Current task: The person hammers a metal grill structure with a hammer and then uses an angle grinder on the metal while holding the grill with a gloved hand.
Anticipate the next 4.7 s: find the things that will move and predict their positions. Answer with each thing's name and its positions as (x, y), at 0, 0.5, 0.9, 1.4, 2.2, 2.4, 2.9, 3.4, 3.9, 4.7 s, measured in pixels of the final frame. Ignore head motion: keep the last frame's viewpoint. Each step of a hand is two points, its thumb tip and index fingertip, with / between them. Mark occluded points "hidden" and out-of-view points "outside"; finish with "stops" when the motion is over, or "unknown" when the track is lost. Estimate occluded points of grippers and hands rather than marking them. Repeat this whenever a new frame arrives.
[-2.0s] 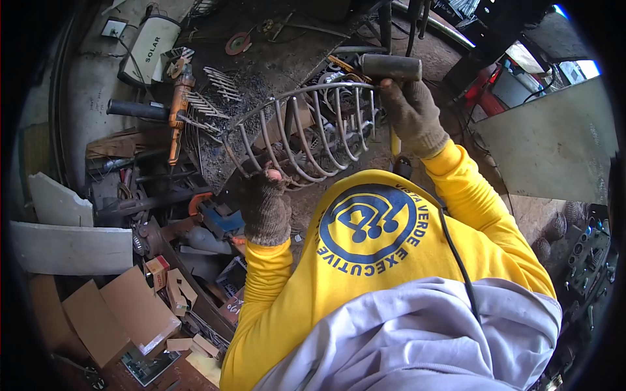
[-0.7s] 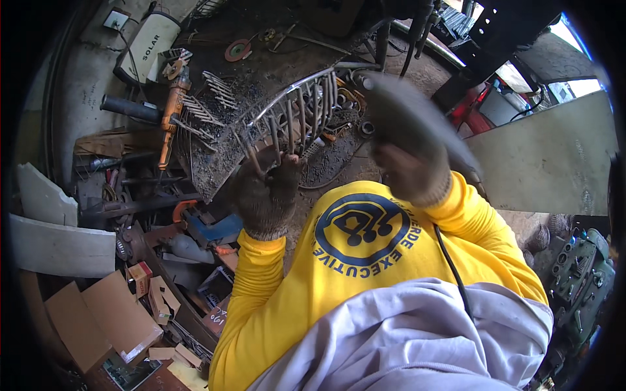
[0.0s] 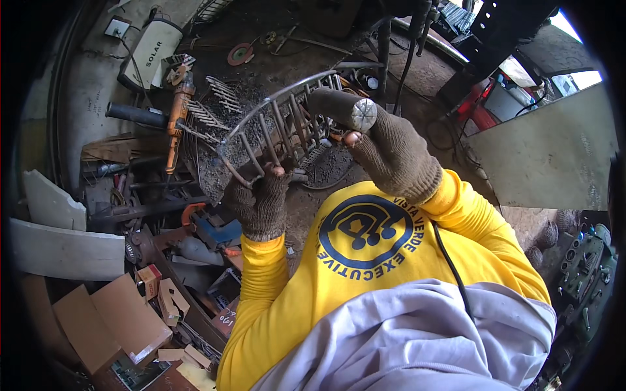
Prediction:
curved metal wire grill: (281, 127) (267, 121) (269, 124) (262, 122) (274, 135) (282, 136) (289, 136) (300, 138) (303, 146) (289, 123)
steel-headed hammer: (349, 113) (376, 122) (379, 101) (389, 69) (392, 63) (389, 65) (390, 69) (357, 66) (373, 69) (496, 159)
left hand: (272, 171)/(263, 159) (242, 162)/(246, 143) (249, 169)/(233, 156) (242, 170)/(241, 157) (236, 174)/(226, 161) (229, 174)/(209, 149) (253, 168)/(234, 159) (283, 175)/(268, 162) (290, 184)/(270, 171) (284, 171)/(269, 158)
right hand: (346, 139)/(348, 119) (368, 152)/(356, 119) (374, 130)/(355, 97) (387, 92)/(367, 81) (377, 77)/(369, 68) (373, 74)/(370, 67) (371, 84)/(369, 68) (342, 111)/(341, 83) (358, 105)/(349, 88) (404, 155)/(383, 113)

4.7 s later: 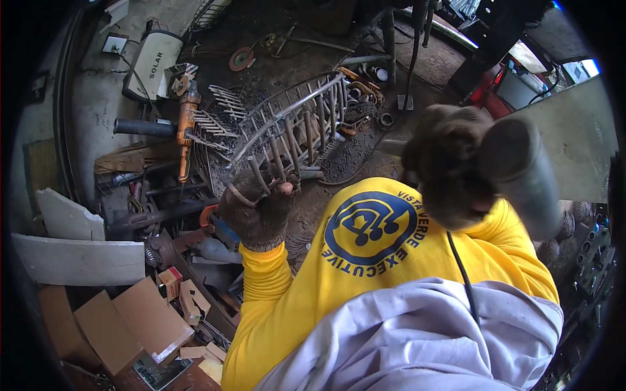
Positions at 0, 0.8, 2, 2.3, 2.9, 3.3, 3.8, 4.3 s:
curved metal wire grill: (291, 132) (281, 135) (269, 134) (274, 128) (277, 121) (274, 122) (255, 119) (257, 124)
steel-headed hammer: (509, 171) (504, 172) (362, 113) (360, 118) (438, 120) (453, 86) (381, 94) (345, 107)
left hand: (288, 182)/(272, 169) (277, 190)/(263, 176) (248, 181)/(238, 172) (272, 172)/(251, 159) (277, 158)/(262, 150) (269, 161)/(262, 154) (256, 153)/(254, 151) (256, 155)/(252, 149)
right hand: (408, 167)/(385, 120) (356, 154)/(345, 117) (355, 141)/(332, 109) (348, 145)/(332, 110) (363, 157)/(351, 105) (399, 140)/(385, 86) (348, 132)/(330, 85) (328, 128)/(315, 94)

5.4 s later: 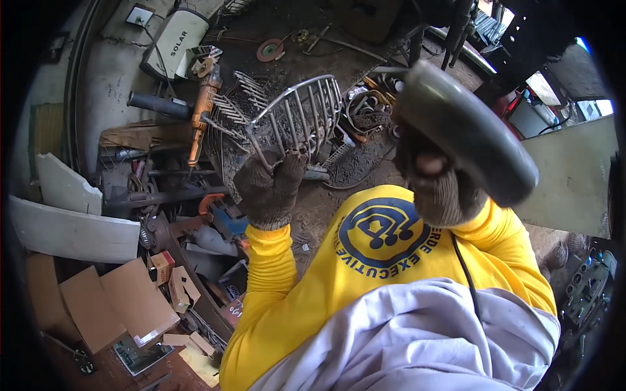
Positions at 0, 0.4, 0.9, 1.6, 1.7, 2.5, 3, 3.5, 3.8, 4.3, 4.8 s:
curved metal wire grill: (296, 119) (288, 114) (279, 122) (304, 141) (310, 141) (328, 145) (321, 144) (315, 146) (303, 141) (302, 142) (310, 141)
steel-headed hammer: (462, 135) (378, 104) (379, 91) (418, 86) (417, 86) (416, 90) (419, 98) (381, 139) (394, 133) (433, 135) (433, 139)
left hand: (293, 155)/(283, 145) (285, 154)/(279, 150) (281, 160)/(272, 156) (269, 179)/(261, 166) (262, 178)/(260, 167) (288, 170)/(289, 146) (292, 174)/(275, 152) (317, 177)/(309, 166) (293, 174)/(284, 164) (246, 178)/(248, 155) (250, 177)/(250, 154)
right hand: (374, 147)/(370, 116) (360, 134)/(359, 94) (367, 126)/(354, 92) (409, 93)/(399, 77) (407, 95)/(400, 82) (404, 94)/(397, 89) (399, 106)/(396, 79) (379, 158)/(384, 134) (389, 151)/(391, 129) (423, 145)/(422, 140) (424, 151)/(424, 148)

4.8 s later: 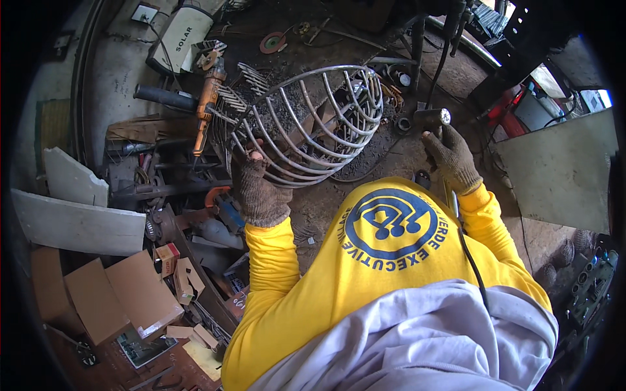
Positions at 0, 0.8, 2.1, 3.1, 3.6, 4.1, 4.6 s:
curved metal wire grill: (309, 124) (328, 106) (370, 123) (363, 101) (364, 105) (358, 98) (349, 111)
steel-headed hammer: (433, 124) (432, 81) (471, 93) (550, 140) (414, 115) (379, 128) (391, 126)
left hand: (250, 160)/(251, 138) (241, 145)/(267, 107) (324, 125)/(318, 128) (313, 110)/(311, 118) (316, 110)/(313, 120) (322, 112)/(315, 115) (318, 115)/(311, 121)
right hand: (424, 135)/(425, 133) (429, 80)/(416, 76) (433, 101)/(425, 77) (457, 155)/(442, 111) (404, 151)/(411, 123) (395, 150)/(397, 119) (396, 142)/(400, 117)

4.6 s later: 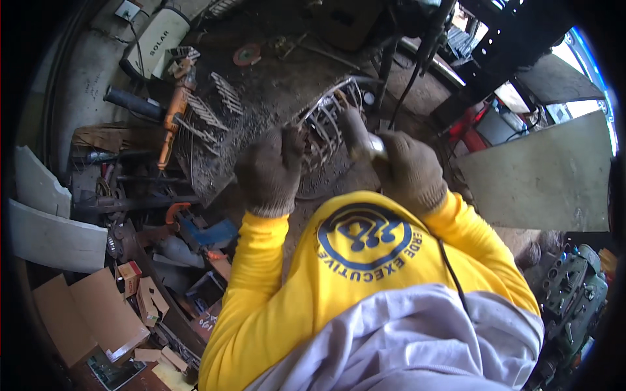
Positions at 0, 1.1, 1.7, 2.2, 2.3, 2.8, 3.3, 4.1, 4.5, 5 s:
curved metal wire grill: (325, 122) (323, 127) (345, 131) (347, 139) (346, 137) (345, 133) (329, 124) (329, 133) (328, 133) (336, 129)
steel-headed hammer: (364, 139) (383, 143) (426, 93) (413, 91) (411, 88) (403, 83) (420, 103) (377, 119) (382, 142) (508, 184)
left hand: (294, 126)/(285, 131) (281, 127)/(273, 133) (289, 140)/(288, 142) (316, 128)/(321, 127) (311, 125)/(318, 122) (297, 132)/(296, 133) (283, 129)/(278, 135) (292, 130)/(286, 134) (291, 139)/(282, 142) (295, 131)/(288, 137)
right hand: (369, 154)/(373, 130) (376, 161)/(376, 126) (412, 112)/(404, 104) (397, 109)/(391, 105) (397, 105)/(390, 103) (391, 98)/(383, 99) (421, 137)/(398, 110) (374, 157)/(380, 133) (370, 163)/(377, 142) (378, 161)/(387, 132)

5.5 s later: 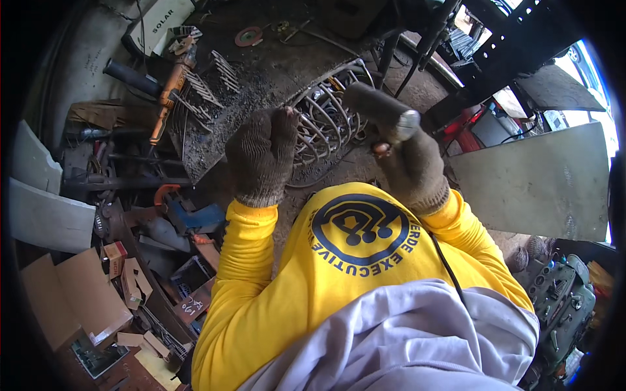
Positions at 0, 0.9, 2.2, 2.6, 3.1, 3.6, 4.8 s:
curved metal wire grill: (328, 115) (320, 118) (281, 80) (291, 83) (276, 56) (282, 69) (291, 76)
steel-headed hammer: (384, 117) (397, 120) (320, 71) (329, 72) (341, 74) stops
orange angle grinder: (172, 87) (172, 87) (172, 87) (172, 87) (172, 87) (172, 87) (139, 143)
left hand: (289, 113)/(283, 118) (269, 119)/(262, 122) (277, 31)/(262, 36) (318, 31)/(309, 22) (247, 75)/(257, 73) (253, 72)/(236, 66) (140, 137)/(141, 130)
right hand: (371, 148)/(380, 127) (388, 144)/(384, 125) (306, 39)/(302, 47) (329, 57)/(314, 67) (306, 61)/(296, 57) (298, 98)/(290, 107) (322, 160)/(324, 162)

